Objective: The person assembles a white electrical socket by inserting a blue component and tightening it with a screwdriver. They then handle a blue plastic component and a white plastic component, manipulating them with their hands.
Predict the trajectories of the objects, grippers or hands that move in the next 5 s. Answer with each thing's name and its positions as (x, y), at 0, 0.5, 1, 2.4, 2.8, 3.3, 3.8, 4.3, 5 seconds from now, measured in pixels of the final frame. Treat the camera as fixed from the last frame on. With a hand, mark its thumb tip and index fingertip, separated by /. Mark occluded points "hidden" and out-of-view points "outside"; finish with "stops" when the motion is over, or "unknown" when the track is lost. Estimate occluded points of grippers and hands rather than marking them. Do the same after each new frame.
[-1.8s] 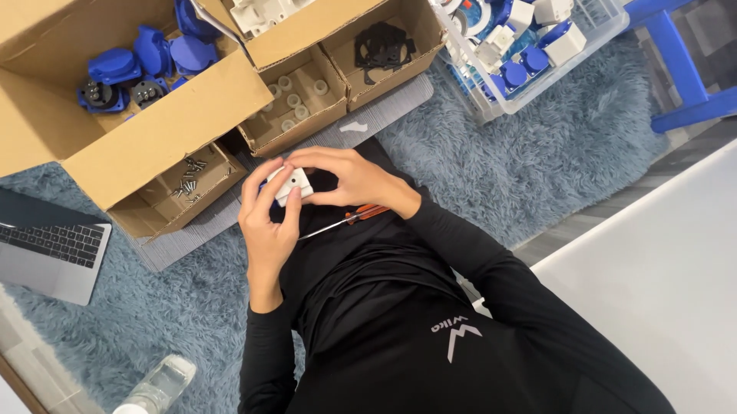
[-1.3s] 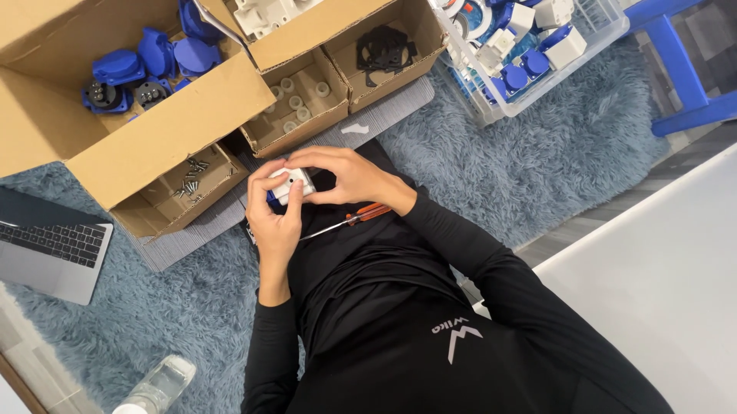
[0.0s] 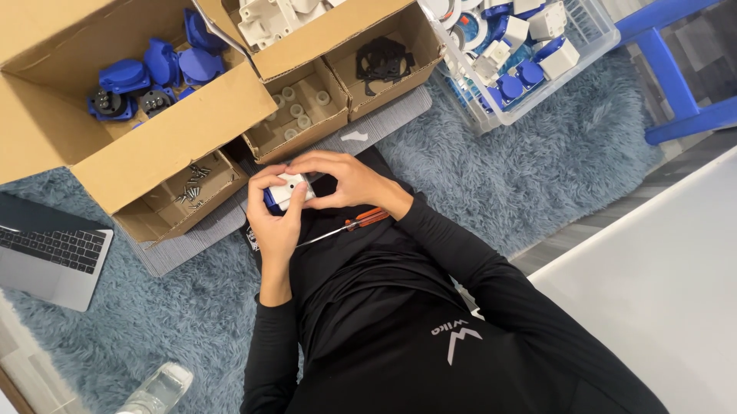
small white plastic threaded cap: hidden hidden hidden (276, 190) (248, 206) (216, 206) (216, 165) (267, 140) hidden
left hand: (303, 184)/(285, 181) (303, 185)/(285, 182) (299, 186)/(288, 178) (296, 190)/(282, 193) (232, 206)/(260, 189) (196, 202)/(233, 184) (211, 166)/(217, 144) (292, 131)/(276, 143) (292, 212)/(307, 209)

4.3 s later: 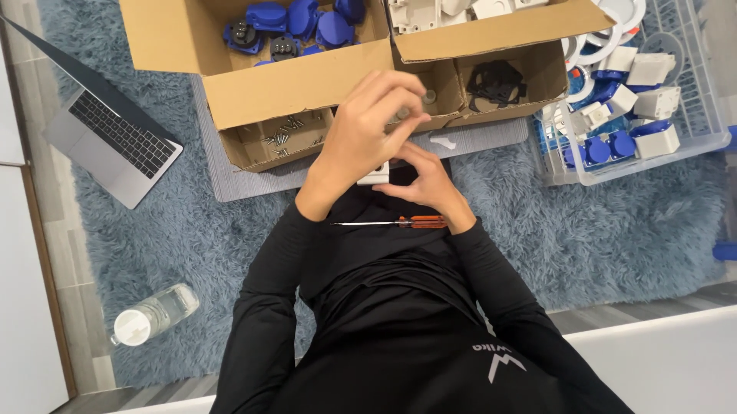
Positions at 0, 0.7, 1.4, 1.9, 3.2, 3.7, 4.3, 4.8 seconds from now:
white and blue electrical socket: (373, 173) (378, 171) (359, 166) (354, 167) (357, 166) stops
orange-handled screwdriver: (402, 222) (402, 222) (405, 222) (463, 199) (471, 179) stops
left hand: (426, 111)/(410, 117) (375, 186)/(391, 189) (351, 192)/(369, 159) (380, 183)/(355, 151) (372, 179)/(357, 152) stops
right hand: (377, 185)/(383, 154) (380, 182)/(385, 142) (408, 229)/(403, 217) (479, 212)/(477, 194) (494, 178)/(499, 172) (493, 174)/(485, 179) (483, 188)/(491, 175) (481, 181)/(485, 171)

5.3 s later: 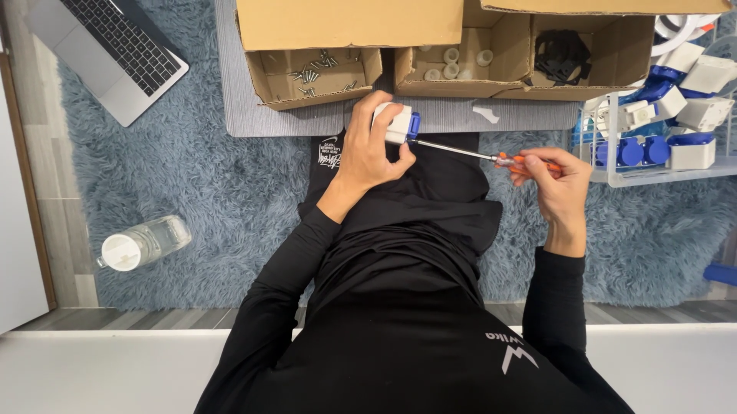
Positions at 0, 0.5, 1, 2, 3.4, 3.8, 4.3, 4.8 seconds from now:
orange-handled screwdriver: (501, 160) (500, 158) (500, 157) (505, 153) (517, 155) (526, 163) (539, 156) (540, 149)
left hand: (403, 141)/(400, 106) (405, 140)/(400, 105) (405, 139)/(400, 104) (408, 138)/(402, 104) (415, 133)/(401, 100) (419, 146)/(416, 140) (361, 94)/(339, 101) (411, 140)/(402, 109)
right hand: (528, 156)/(525, 150) (531, 150)/(521, 150) (539, 144)/(521, 146) (520, 160)/(530, 141) (545, 160)/(542, 152) (558, 168)/(553, 159) (567, 175)/(569, 154) (581, 159)/(582, 152)

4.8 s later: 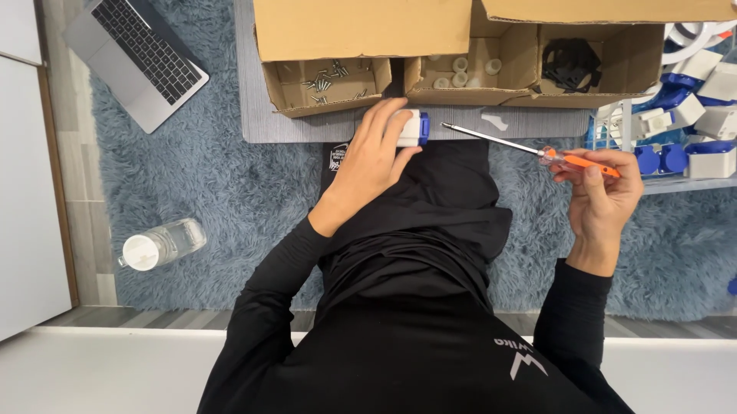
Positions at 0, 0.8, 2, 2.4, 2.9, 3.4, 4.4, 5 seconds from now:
orange-handled screwdriver: (547, 154) (529, 159) (517, 156) stops
left hand: (418, 145)/(410, 115) (427, 149)/(420, 124) stops
right hand: (589, 164)/(590, 157) (573, 163)/(573, 156) (538, 175)/(548, 156) (547, 160)/(549, 152) (544, 157)/(536, 156) (548, 151)/(536, 155) (545, 156)/(538, 148) (556, 154)/(539, 150)

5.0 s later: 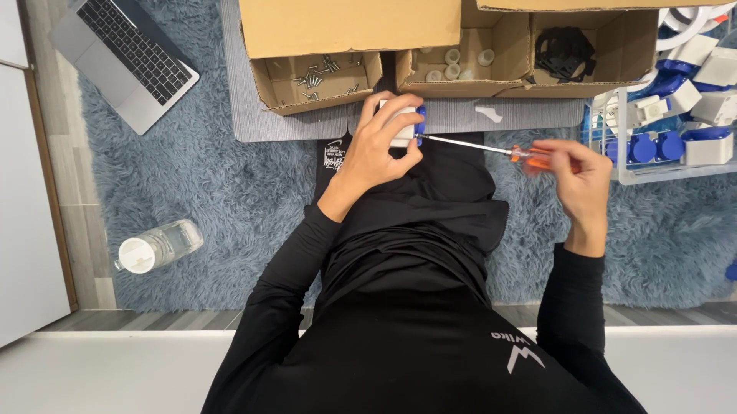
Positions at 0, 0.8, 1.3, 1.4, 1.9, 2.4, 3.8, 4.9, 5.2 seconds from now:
orange-handled screwdriver: (514, 153) (516, 154) (514, 152) (515, 151) (524, 150) (534, 151) (541, 144) (527, 147) (527, 147)
right hand: (551, 147)/(535, 143) (545, 150)/(540, 148) (546, 144)/(532, 146) (541, 150)/(535, 146) (540, 167)/(551, 157) (553, 168)/(564, 159) (592, 149)/(594, 143) (573, 145)/(570, 142) (569, 143)/(564, 142)

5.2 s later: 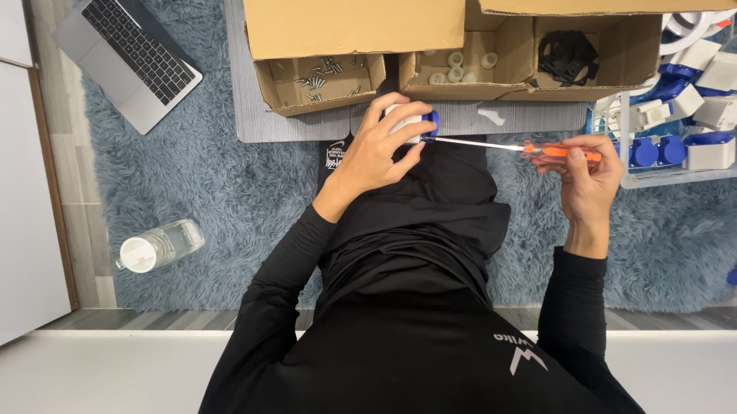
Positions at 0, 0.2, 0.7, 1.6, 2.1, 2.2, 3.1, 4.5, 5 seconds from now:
right hand: (570, 145)/(565, 144) (565, 147)/(554, 148) (547, 170)/(559, 152) (547, 152)/(541, 152) (562, 142)/(542, 142) (553, 144)/(541, 149) (538, 167)/(552, 146) (552, 147)/(549, 145) (552, 149)/(545, 149)

